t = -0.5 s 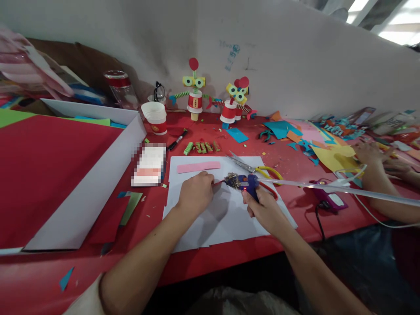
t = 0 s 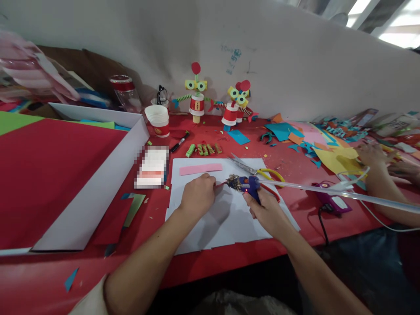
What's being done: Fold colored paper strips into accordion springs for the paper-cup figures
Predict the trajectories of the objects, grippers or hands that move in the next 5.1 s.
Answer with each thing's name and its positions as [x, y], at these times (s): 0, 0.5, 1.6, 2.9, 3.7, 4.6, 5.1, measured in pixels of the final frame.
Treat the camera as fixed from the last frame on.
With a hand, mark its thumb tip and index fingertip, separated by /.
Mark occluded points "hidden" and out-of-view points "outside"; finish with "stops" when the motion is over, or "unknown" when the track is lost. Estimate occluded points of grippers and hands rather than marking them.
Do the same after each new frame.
blue hot glue gun: [249, 186] [242, 188] [213, 202] [265, 156] stops
narrow folded pink paper strip: [217, 185] [202, 193] [194, 195] [204, 188] [208, 186] [211, 173] [212, 172]
left hand: [214, 185]/[214, 189] [196, 194]/[200, 193] [170, 192]/[180, 190] [194, 192]/[196, 194] [200, 188]/[200, 190] [211, 176]/[213, 177] [210, 175]/[211, 179]
right hand: [245, 193]/[243, 195] [238, 197]/[237, 196] [204, 216]/[206, 215] [263, 157]/[266, 152] [220, 185]/[211, 182] [213, 173]/[215, 174] [220, 167]/[221, 168]

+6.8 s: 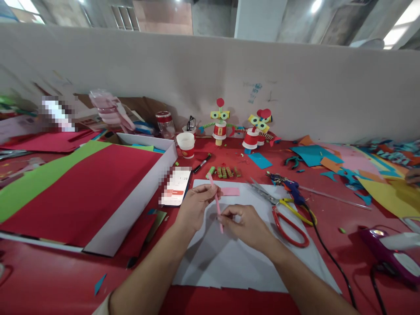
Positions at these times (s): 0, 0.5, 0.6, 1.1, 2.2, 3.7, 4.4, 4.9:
narrow folded pink paper strip: [217, 205] [220, 224] [220, 224] [239, 195] [251, 188] [225, 191] stops
wider pink paper strip: [226, 192] [226, 192] [226, 192] [226, 192] [226, 192] [225, 200] [219, 205] [232, 226]
left hand: [219, 187]/[217, 190] [239, 208]/[236, 216] [237, 208]/[235, 214] [229, 202]/[227, 210] [240, 204]/[235, 207] [210, 188]/[214, 187] [219, 189]/[221, 193] [224, 233]/[228, 232]
right hand: [221, 215]/[222, 224] [234, 197]/[237, 205] [235, 196]/[240, 205] [261, 180]/[266, 193] [263, 182]/[265, 190] [238, 204]/[233, 208] [235, 209]/[230, 209] [239, 232]/[234, 232]

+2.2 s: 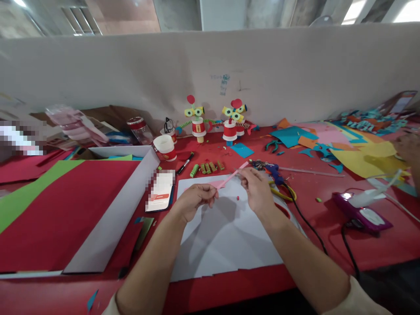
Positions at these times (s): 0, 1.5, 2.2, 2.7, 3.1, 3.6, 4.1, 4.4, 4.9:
narrow folded pink paper strip: [230, 178] [210, 185] stops
wider pink paper strip: [214, 185] [210, 194] [204, 200] [219, 216] [220, 215] [221, 214] [220, 215] [220, 215] [214, 215]
left hand: [219, 194]/[215, 198] [194, 185]/[198, 184] [201, 184]/[204, 188] [211, 224]/[215, 223] [213, 216]/[212, 222] [212, 217]/[209, 222] [214, 217]/[213, 220] [212, 216]/[211, 221] [210, 216]/[207, 222]
right hand: [239, 170]/[242, 177] [222, 195]/[219, 199] [220, 200]/[215, 201] [225, 220]/[222, 221] [228, 215]/[229, 218] [228, 216]/[230, 218] [227, 216]/[227, 218] [227, 216]/[231, 216] [226, 232]/[210, 229]

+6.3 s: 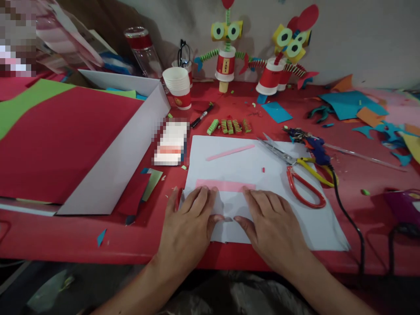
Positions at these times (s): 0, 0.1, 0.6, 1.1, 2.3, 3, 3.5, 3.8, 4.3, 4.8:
wider pink paper strip: [226, 186] [225, 186] [224, 194] [234, 220] [241, 197] [243, 194] [242, 195] [242, 195] [243, 195] [234, 196]
left hand: [216, 211]/[217, 191] [217, 213]/[217, 191] [210, 216]/[216, 198] [229, 223]/[243, 211] [233, 202]/[234, 201] [235, 197]/[234, 199] [235, 197]/[236, 200] [234, 197]/[235, 201] [235, 197]/[234, 202] [229, 197]/[232, 201]
right hand: [238, 216]/[241, 189] [245, 216]/[248, 191] [241, 196]/[243, 196] [249, 223]/[244, 227] [251, 203]/[247, 201] [251, 195]/[249, 195] [250, 198]/[249, 198] [252, 197]/[249, 198] [252, 196]/[256, 194] [246, 215]/[237, 199]

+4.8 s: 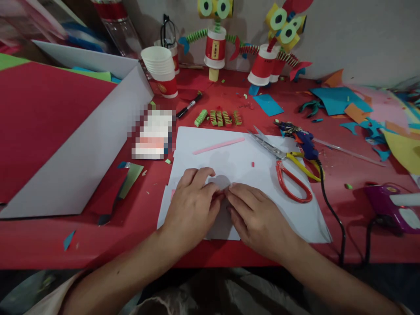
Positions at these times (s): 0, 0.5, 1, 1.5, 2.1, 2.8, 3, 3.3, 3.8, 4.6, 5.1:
wider pink paper strip: [222, 192] [213, 193] [211, 193] [212, 193] [201, 193] [203, 194] [201, 193] [200, 193] [200, 194] [202, 194] [204, 194]
left hand: [216, 193]/[219, 197] [203, 195]/[208, 195] [199, 196]/[201, 197] [200, 192]/[194, 199] [176, 193]/[176, 195] [183, 192]/[178, 198] [178, 191]/[178, 188] [164, 192]/[181, 183] [188, 225]/[182, 188] [183, 195]/[184, 196] [182, 192]/[190, 183]
right hand: [234, 211]/[225, 195] [223, 219]/[220, 195] [216, 223]/[212, 197] [213, 224]/[208, 198] stops

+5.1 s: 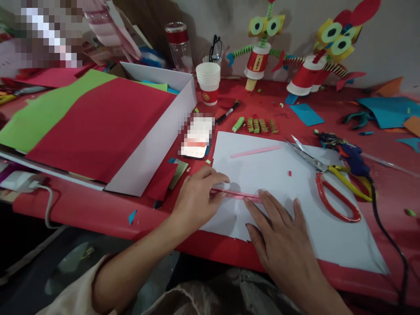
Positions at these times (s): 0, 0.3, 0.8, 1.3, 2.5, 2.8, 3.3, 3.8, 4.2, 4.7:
wider pink paper strip: [241, 196] [245, 196] [238, 194] [239, 194] [240, 197] [252, 197] [264, 155] [268, 151] [266, 154] [267, 151]
left hand: [221, 191]/[229, 184] [222, 212]/[239, 201] [215, 202]/[221, 188] [220, 191]/[221, 193] [233, 226]/[238, 202] [242, 207]/[238, 206] [272, 156]/[266, 161] [262, 152]/[259, 160] [266, 154]/[265, 162] [266, 152]/[266, 159]
right hand: [251, 224]/[246, 200] [249, 223]/[245, 200] [239, 224]/[235, 201] [230, 225]/[230, 198] [256, 225]/[256, 196] [273, 201]/[271, 202] [269, 144]/[269, 146] [277, 147]/[271, 143] [272, 154]/[268, 155] [272, 150]/[270, 152]

